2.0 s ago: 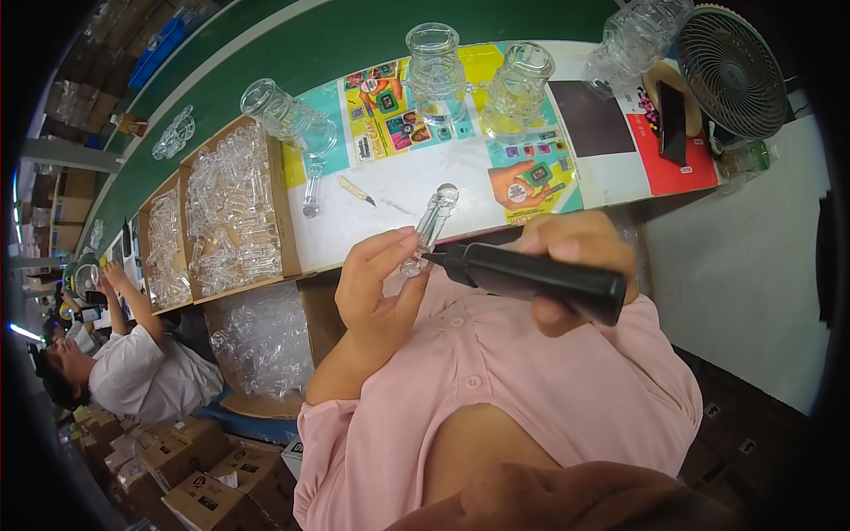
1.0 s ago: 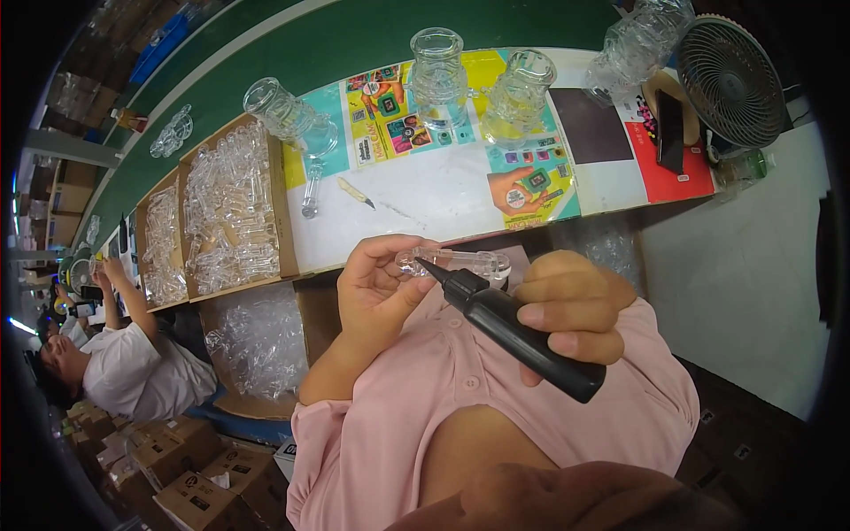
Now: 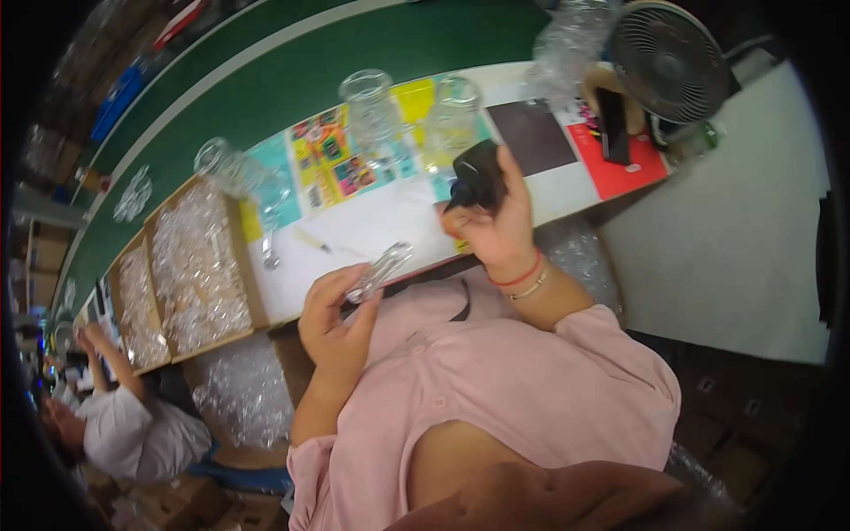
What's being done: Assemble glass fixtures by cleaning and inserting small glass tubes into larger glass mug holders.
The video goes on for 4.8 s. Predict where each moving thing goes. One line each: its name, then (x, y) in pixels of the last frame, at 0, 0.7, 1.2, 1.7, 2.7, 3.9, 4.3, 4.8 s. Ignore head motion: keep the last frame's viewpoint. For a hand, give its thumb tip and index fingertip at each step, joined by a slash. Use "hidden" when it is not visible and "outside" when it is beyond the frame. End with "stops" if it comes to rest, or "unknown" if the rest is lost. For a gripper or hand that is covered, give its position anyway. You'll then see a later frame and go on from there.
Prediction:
black glue bottle: (477, 179) (564, 144) (552, 145) (556, 143) (560, 146) stops
small clear glass tube: (380, 271) (387, 271) (404, 272) (403, 275) (409, 274) (478, 243) (476, 250) (466, 240)
large clear glass mug holder: (243, 174) (243, 174) (243, 174) (243, 174) (243, 174) (283, 163) (365, 237) (376, 237)
left hand: (373, 298)/(355, 273) (390, 283)/(373, 256) (405, 282)/(397, 251) (407, 284)/(396, 253) (407, 278)/(392, 252) (314, 184)/(270, 155) (393, 258)/(340, 223) (395, 276)/(324, 225)
right hand: (512, 154)/(479, 163) (565, 148)/(554, 145) (560, 153)/(547, 151) (563, 155)/(548, 153) (565, 168)/(533, 168) (502, 225)/(502, 198) (499, 225)/(493, 196) (485, 206)/(476, 181)

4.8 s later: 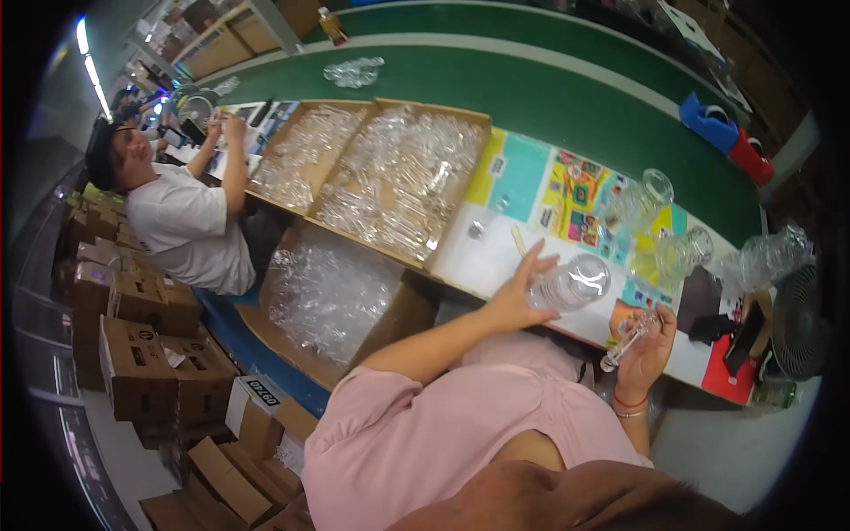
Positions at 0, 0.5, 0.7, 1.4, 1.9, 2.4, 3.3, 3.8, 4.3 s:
small clear glass tube: (628, 341) (622, 334) (613, 340) (603, 355) (598, 341) (588, 342) (595, 358) hidden hidden
large clear glass mug holder: (568, 285) (566, 275) (555, 274) (499, 250) (519, 275) (537, 297) (564, 313) (592, 357) (594, 356)
left hand: (557, 323)/(542, 244) (559, 330)/(550, 258) (553, 325)/(545, 258) (485, 278)/(510, 246) (503, 315)/(513, 257) (523, 353)/(527, 269) (543, 368)/(549, 285) (557, 411)/(590, 322) (557, 412)/(594, 329)
right hand: (660, 330)/(663, 307) (651, 318)/(650, 295) (649, 323)/(642, 303) (637, 334)/(630, 317) (623, 325)/(619, 304) (610, 325)/(600, 300) (586, 349)/(606, 330) (649, 355)/(611, 311) (629, 352)/(594, 309)

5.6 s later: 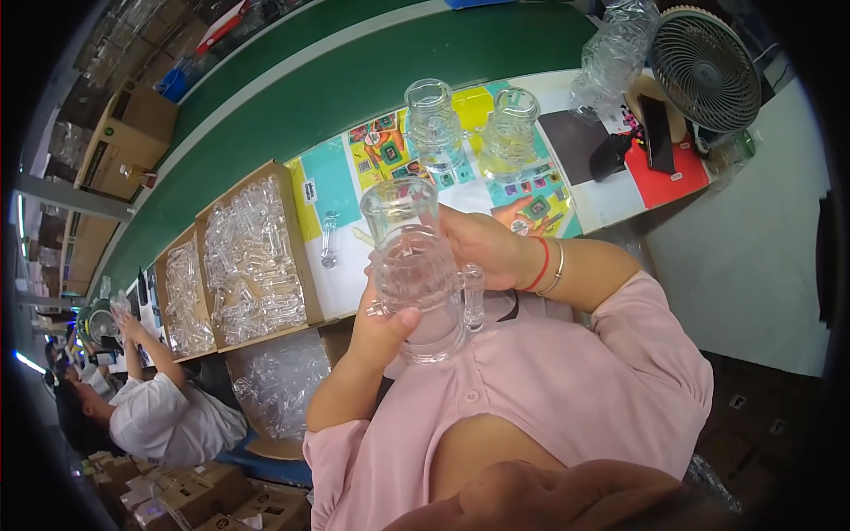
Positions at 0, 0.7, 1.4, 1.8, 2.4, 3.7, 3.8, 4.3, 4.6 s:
small clear glass tube: (473, 297) (459, 310) hidden hidden hidden (443, 308) (436, 311) (362, 268) hidden
large clear glass mug holder: (414, 269) (417, 295) (433, 287) (421, 289) (430, 289) (412, 279) (402, 282) (335, 278) (381, 232)
left hand: (410, 311)/(409, 247) (434, 337)/(413, 280) (436, 332)/(422, 261) (421, 338)/(414, 265) unknown
right hand: (420, 206)/(379, 238) (416, 268)/(398, 291) (426, 244)/(404, 277) (415, 245)/(395, 276) (428, 257)/(396, 279) (407, 242)/(385, 270) (398, 244)/(377, 270) (399, 268)/(385, 215) (409, 301)/(396, 222)

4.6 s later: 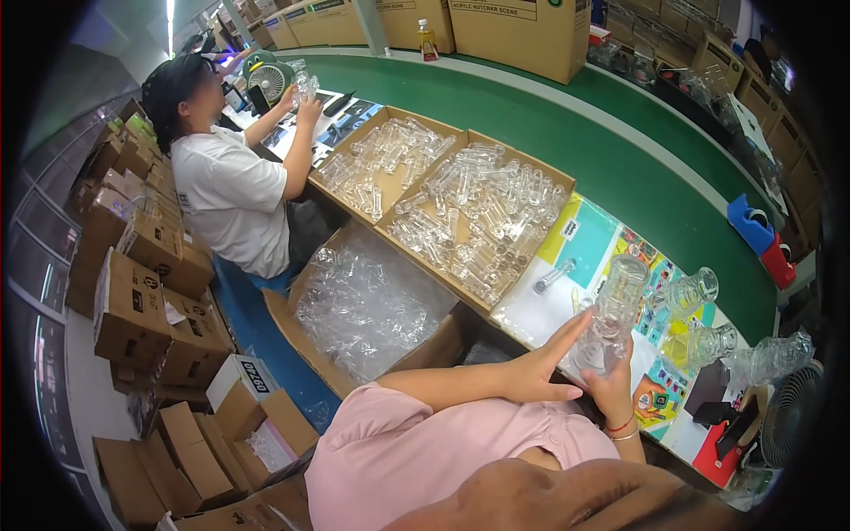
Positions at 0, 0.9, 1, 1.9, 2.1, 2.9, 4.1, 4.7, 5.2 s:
large clear glass mug holder: (607, 321) (486, 292) (478, 284) (491, 281) (491, 279) (523, 298) (575, 352) (575, 438) (571, 446)
small clear glass tube: (554, 276) (554, 276) (554, 276) (570, 280) (594, 275) (610, 318) (611, 388) hidden hidden
left hand: (578, 389)/(587, 313) (464, 285)/(493, 267) (448, 275)/(483, 261) (468, 276)/(497, 260) (467, 270)/(497, 257) (503, 280)/(521, 264) (568, 352)/(579, 316) (566, 405)/(600, 401) (531, 469)/(614, 421)
right hand: (577, 378)/(614, 325) (597, 315)/(598, 293) (591, 305)/(594, 279) (580, 294)/(584, 276) (598, 283)/(603, 274) (632, 302)/(608, 286) (613, 383)/(609, 355) (628, 444)/(590, 380) (600, 473)/(565, 432)

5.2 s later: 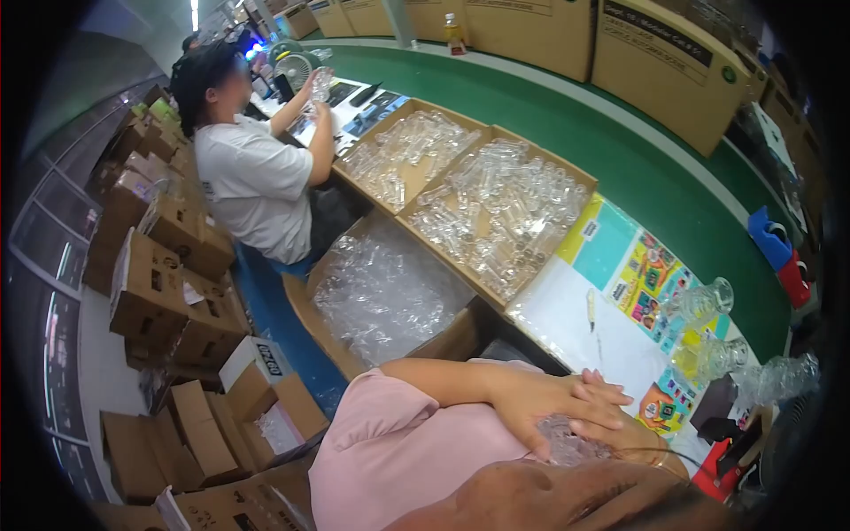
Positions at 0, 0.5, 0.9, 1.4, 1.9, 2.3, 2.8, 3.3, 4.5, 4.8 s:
large clear glass mug holder: (574, 443) (557, 423) (592, 346) (594, 340) (590, 392) (567, 365) (553, 360) (561, 385) (574, 469) (590, 386)
small clear glass tube: hidden hidden hidden (613, 374) hidden hidden hidden hidden hidden (605, 422)
left hand: (532, 463)/(618, 421) (562, 434)/(613, 413) (589, 317)/(609, 337) (587, 301)/(611, 328) (586, 366)/(625, 353) (574, 370)/(614, 343) (550, 370)/(600, 346) (578, 379)/(625, 364) (561, 448)/(595, 428) (587, 350)/(594, 352)
right hand: (600, 473)/(569, 429) (594, 447)/(564, 416) (614, 338)/(592, 338) (640, 307)/(591, 316) (636, 368)/(585, 355) (615, 361)/(573, 351) (585, 410)/(551, 354) (617, 397)/(569, 373) (573, 463)/(554, 438) (610, 371)/(588, 362)

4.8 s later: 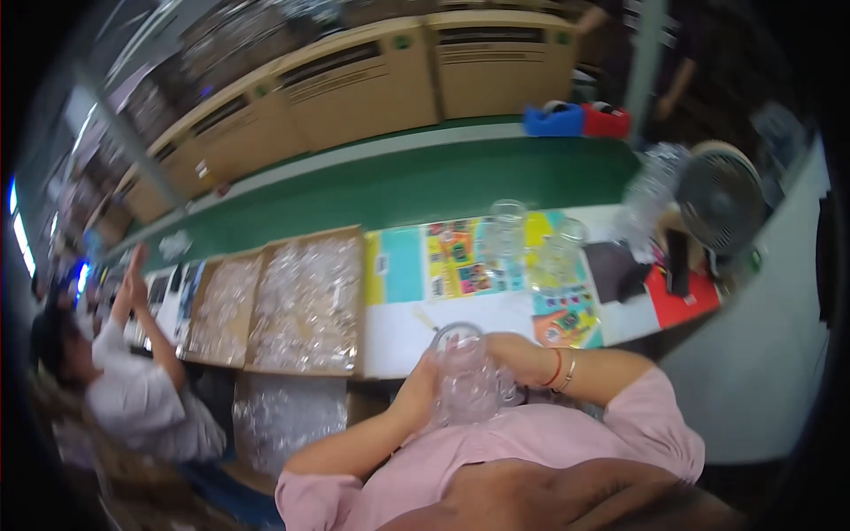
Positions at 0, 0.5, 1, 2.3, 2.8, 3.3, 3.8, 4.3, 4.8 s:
small clear glass tube: hidden (440, 383) (359, 239) (342, 199) stops
large clear glass mug holder: (465, 376) (470, 352) (386, 221) (360, 185) stops
small clear glass tube: (509, 386) (458, 290) (420, 218) (380, 183) stops
small clear glass tube: hidden hidden hidden hidden hidden hidden (276, 304) (448, 345) (466, 350)
left hand: (437, 355)/(457, 347) (471, 394)/(463, 357) (382, 234)/(392, 241) (344, 329)/(324, 318) (289, 326)/(283, 326) (241, 344)/(229, 345) (277, 306)/(275, 293) (425, 350)/(420, 335) (454, 353)/(453, 337)
right hand: (474, 351)/(455, 359) (493, 308)/(465, 321) (495, 356)/(488, 339) (492, 350)/(486, 341) (498, 346)/(489, 340) (490, 352)/(485, 345) (537, 342)/(537, 329) (633, 291)/(662, 266) (628, 274)/(646, 263)

